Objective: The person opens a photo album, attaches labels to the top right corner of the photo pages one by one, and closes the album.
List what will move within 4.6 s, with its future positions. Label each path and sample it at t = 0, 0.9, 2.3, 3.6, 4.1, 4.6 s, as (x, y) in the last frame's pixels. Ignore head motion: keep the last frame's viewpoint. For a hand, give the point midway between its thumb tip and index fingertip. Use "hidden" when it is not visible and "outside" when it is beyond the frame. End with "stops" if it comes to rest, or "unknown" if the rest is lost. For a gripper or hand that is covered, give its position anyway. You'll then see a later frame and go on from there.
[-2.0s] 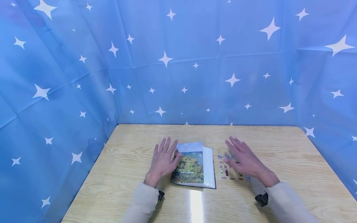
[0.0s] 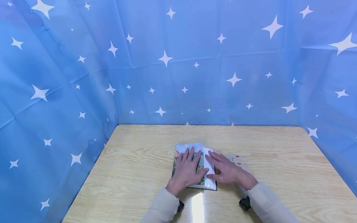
photo album with landscape cover: (194, 167) (194, 167) (194, 166) (191, 166) (188, 166) (186, 166)
left hand: (208, 159) (208, 159) (198, 150) (176, 144) (169, 144) (165, 144)

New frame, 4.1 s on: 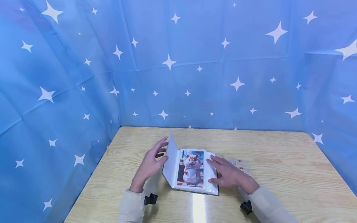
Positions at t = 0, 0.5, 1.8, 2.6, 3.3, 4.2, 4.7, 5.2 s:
photo album with landscape cover: (190, 169) (188, 169) (183, 168) stops
left hand: (172, 147) (167, 146) (157, 147) (154, 149) (153, 152) (152, 153) stops

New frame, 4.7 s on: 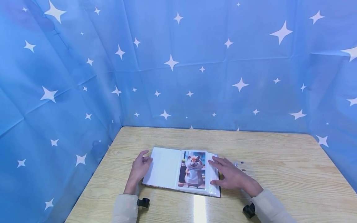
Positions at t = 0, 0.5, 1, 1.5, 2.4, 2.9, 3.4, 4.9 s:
clear sticker sheet: (240, 166) (240, 166) (240, 166) (240, 166) (238, 178) (238, 178) (237, 179) (233, 191)
left hand: (154, 154) (154, 155) (154, 156) (155, 156) (158, 155) (164, 153) (172, 153) (192, 157)

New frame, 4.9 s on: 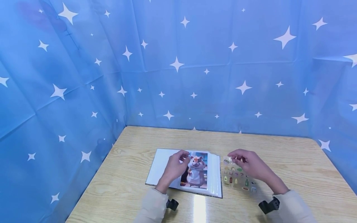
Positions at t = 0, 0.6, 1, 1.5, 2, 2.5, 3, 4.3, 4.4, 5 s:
clear sticker sheet: (238, 175) (232, 172) (224, 172) (219, 171) (216, 172) (215, 174) (216, 175) (224, 176) (225, 176) (231, 177)
left hand: (195, 157) (208, 161) (213, 161) (215, 158) (214, 158) (216, 159) (217, 160) (219, 160) (219, 161) (223, 163)
right hand: (236, 160) (230, 156) (224, 156) (221, 157) (219, 157) (216, 160) (216, 160) (223, 159) stops

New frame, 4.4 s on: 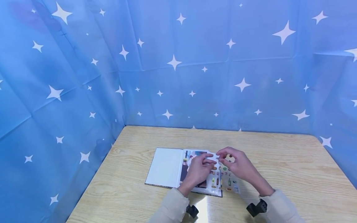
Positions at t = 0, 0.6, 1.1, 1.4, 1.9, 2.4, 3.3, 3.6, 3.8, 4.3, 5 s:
clear sticker sheet: (224, 176) (229, 177) (232, 180) (235, 182) (222, 180) stops
small sticker label: (219, 157) (219, 156) (220, 155) (221, 156) (222, 156) (219, 155) (211, 154) (209, 154) (208, 154) (206, 152) (203, 152)
left hand: (219, 160) (223, 162) (224, 165) (226, 166) (227, 163) (219, 161) (206, 166) (206, 168) (207, 170) (209, 175) unknown
right hand: (223, 158) (224, 157) (226, 157) (227, 157) (227, 157) (224, 157) (216, 156) (214, 156) (213, 156) (211, 154) (208, 153)

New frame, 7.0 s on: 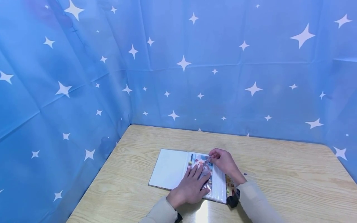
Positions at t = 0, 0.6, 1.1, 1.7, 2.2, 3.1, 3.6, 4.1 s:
right hand: (214, 158) (214, 157) (216, 154) (219, 155) (220, 164) unknown

